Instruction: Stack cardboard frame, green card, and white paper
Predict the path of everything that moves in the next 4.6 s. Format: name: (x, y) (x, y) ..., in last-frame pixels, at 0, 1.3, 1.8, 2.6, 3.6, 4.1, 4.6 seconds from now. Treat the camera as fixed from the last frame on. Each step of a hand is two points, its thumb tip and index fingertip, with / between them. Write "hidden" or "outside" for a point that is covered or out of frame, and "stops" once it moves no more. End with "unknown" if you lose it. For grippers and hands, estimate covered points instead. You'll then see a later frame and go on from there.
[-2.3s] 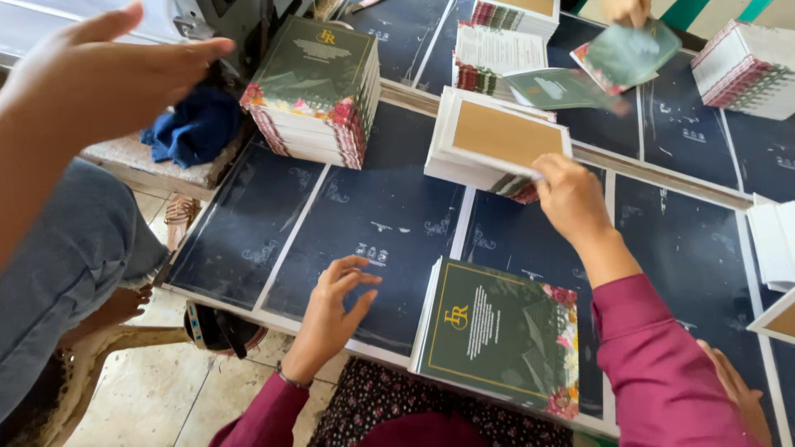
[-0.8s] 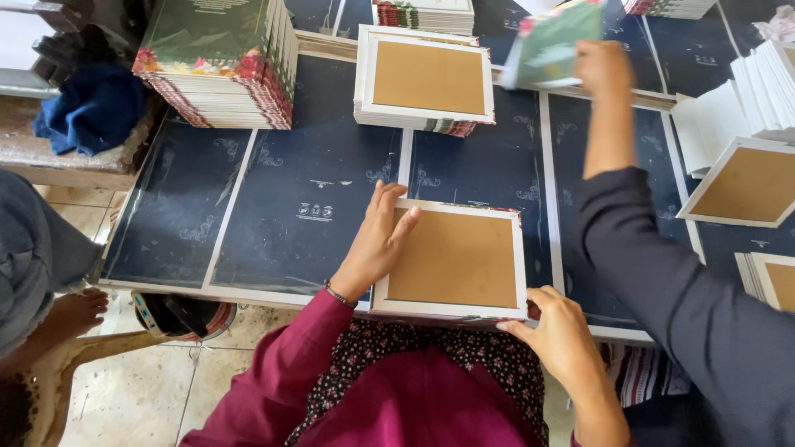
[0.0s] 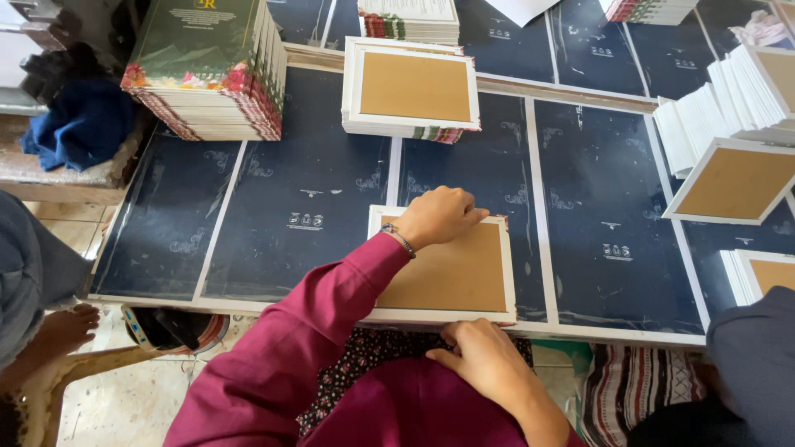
brown cardboard frame with white border: (445, 266) (428, 268) (442, 270) stops
left hand: (485, 211)/(462, 222) (378, 261)/(379, 221) (324, 250)/(335, 245) (263, 245)/(277, 243) (241, 249)/(248, 239) (140, 236)/(146, 227) (279, 190)/(281, 183)
right hand: (428, 356)/(458, 358) (468, 267)/(483, 222) (527, 258)/(527, 251) (519, 259)/(522, 253) stops

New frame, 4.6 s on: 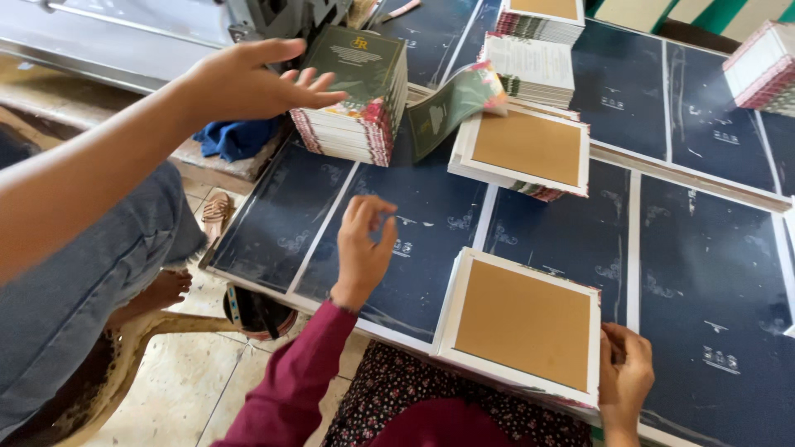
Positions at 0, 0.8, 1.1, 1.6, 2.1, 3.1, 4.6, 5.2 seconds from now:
green floral card: (452, 109) (455, 104) (455, 105) (452, 110) (458, 114) (359, 216) (542, 321) (529, 320)
left hand: (389, 218)/(392, 212) (410, 154)/(415, 144) (419, 158)/(417, 153) (414, 167)/(410, 163) (414, 165)/(416, 162) (323, 244)/(325, 239) (454, 334)/(448, 333) (452, 340)/(443, 332)
right hand: (603, 335)/(606, 328) (600, 334)/(602, 327) (598, 335)/(601, 328) (598, 337)/(599, 328) (600, 337)/(602, 331) (386, 314)/(378, 298) (617, 391)/(620, 375) (598, 383)/(612, 371)

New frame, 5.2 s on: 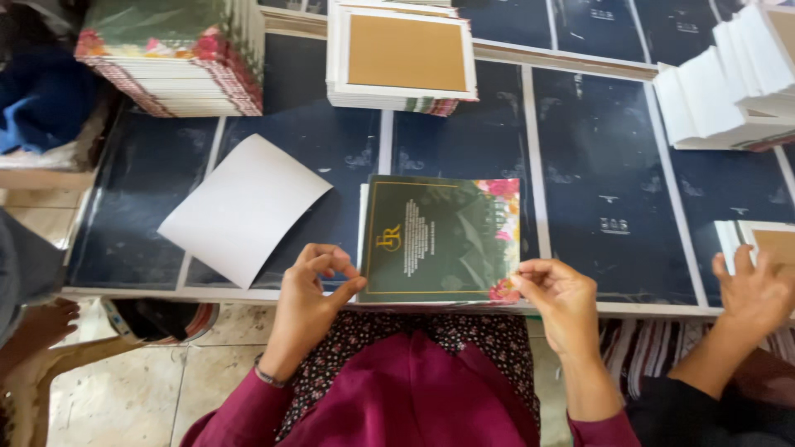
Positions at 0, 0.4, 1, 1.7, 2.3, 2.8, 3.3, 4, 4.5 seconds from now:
brown cardboard frame with white border: (406, 53) (406, 53) (406, 53) (406, 53) (425, 42) (433, 242) (467, 300) hidden hidden
green floral card: hidden hidden hidden hidden hidden (228, 160) (424, 242) (459, 234) (455, 239)
left hand: (364, 283)/(354, 277) (363, 283)/(353, 278) (367, 281)/(366, 239) (362, 231)/(368, 205) (278, 233)/(269, 222) (170, 143)/(164, 153) (369, 185)/(367, 198) (367, 272)/(364, 273) (366, 274)/(363, 271)
right hand: (511, 281)/(521, 266) (507, 284)/(516, 269) (512, 285)/(505, 251) (487, 201)/(487, 191) (491, 62)/(474, 46) (449, 325)/(457, 274) (515, 271)/(518, 266) (530, 284)/(534, 279) (522, 284)/(527, 280)

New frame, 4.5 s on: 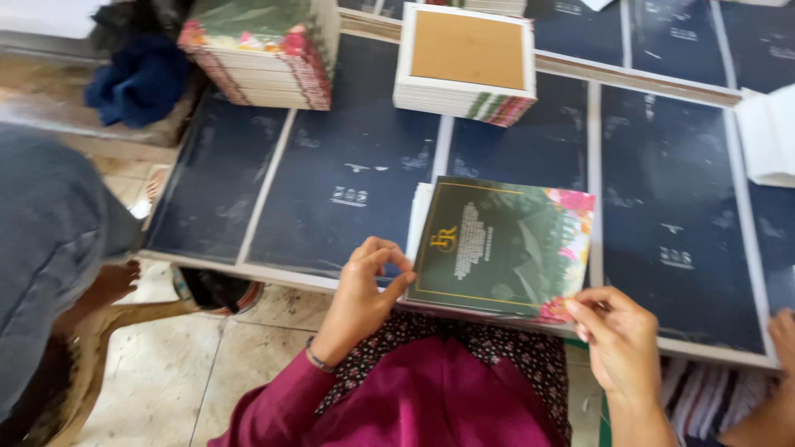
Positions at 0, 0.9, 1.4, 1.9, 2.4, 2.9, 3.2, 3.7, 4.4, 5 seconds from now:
green floral card: (501, 250) (494, 251) (487, 250) (484, 255) (481, 256) (482, 257) (482, 257) (482, 257) (482, 257) hidden
brown cardboard frame with white border: (467, 51) (467, 51) (467, 51) (467, 51) (467, 51) (467, 51) (467, 51) (461, 53) (494, 168) (486, 244)
green floral card: hidden hidden (425, 37) (425, 37) (425, 37) (425, 37) (423, 33) (333, 166) (288, 190) (272, 170)
white paper sheet: hidden hidden (415, 57) (415, 57) (415, 57) (415, 57) (417, 57) (331, 193) (304, 223) (297, 218)
left hand: (412, 274)/(409, 271) (409, 276)/(402, 272) (414, 249)/(418, 225) (418, 225)/(423, 198) (414, 228)/(420, 201) (406, 172)/(406, 158) (401, 104)/(399, 87) (265, 225)/(271, 209) (276, 248)/(271, 252) (238, 213)/(239, 207)
right hand: (569, 304)/(574, 300) (558, 304)/(570, 299) (556, 302)/(551, 270) (544, 273)/(543, 230) (547, 257)/(544, 228) (526, 189)/(539, 174) (486, 115)/(497, 73) (510, 113)/(497, 96) (594, 200)/(585, 179) (414, 269)/(397, 249)

